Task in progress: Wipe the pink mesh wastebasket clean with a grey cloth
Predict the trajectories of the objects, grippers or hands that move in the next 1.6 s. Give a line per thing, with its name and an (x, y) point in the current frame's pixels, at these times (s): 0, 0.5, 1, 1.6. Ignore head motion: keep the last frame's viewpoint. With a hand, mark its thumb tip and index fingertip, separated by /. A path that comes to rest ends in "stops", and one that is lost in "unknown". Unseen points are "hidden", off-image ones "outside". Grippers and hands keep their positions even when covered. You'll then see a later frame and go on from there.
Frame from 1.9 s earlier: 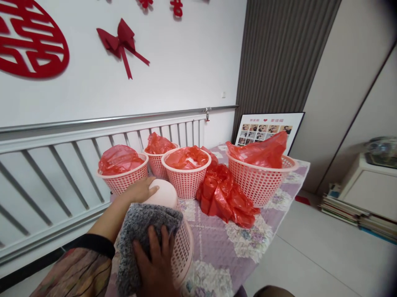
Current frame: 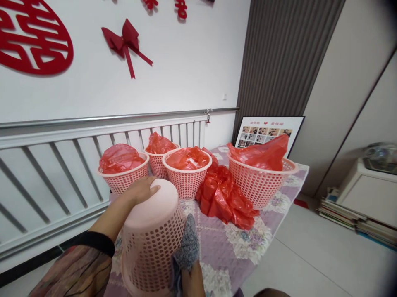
pink mesh wastebasket: (153, 239) (154, 238) (149, 241) (161, 247)
grey cloth: hidden (185, 222) (184, 210) (184, 196)
left hand: (159, 187)/(156, 178) (159, 187)/(156, 178) (165, 195)/(166, 185) (167, 200)/(166, 176)

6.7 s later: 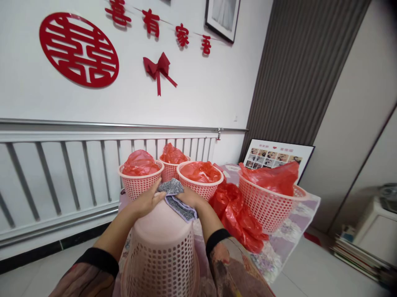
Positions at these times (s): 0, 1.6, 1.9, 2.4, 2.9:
pink mesh wastebasket: (161, 252) (160, 240) (157, 241) (164, 247) (158, 247)
grey cloth: (176, 196) (197, 246) (187, 227) (197, 240) (170, 238)
left hand: (166, 191)/(160, 179) (172, 192)/(168, 194) (173, 193)/(169, 195) (174, 195)/(169, 191) (174, 195)/(169, 192)
right hand: (169, 191)/(166, 189) (189, 250)/(187, 237) (180, 229)/(188, 210) (196, 230)/(186, 227) (159, 258)/(175, 228)

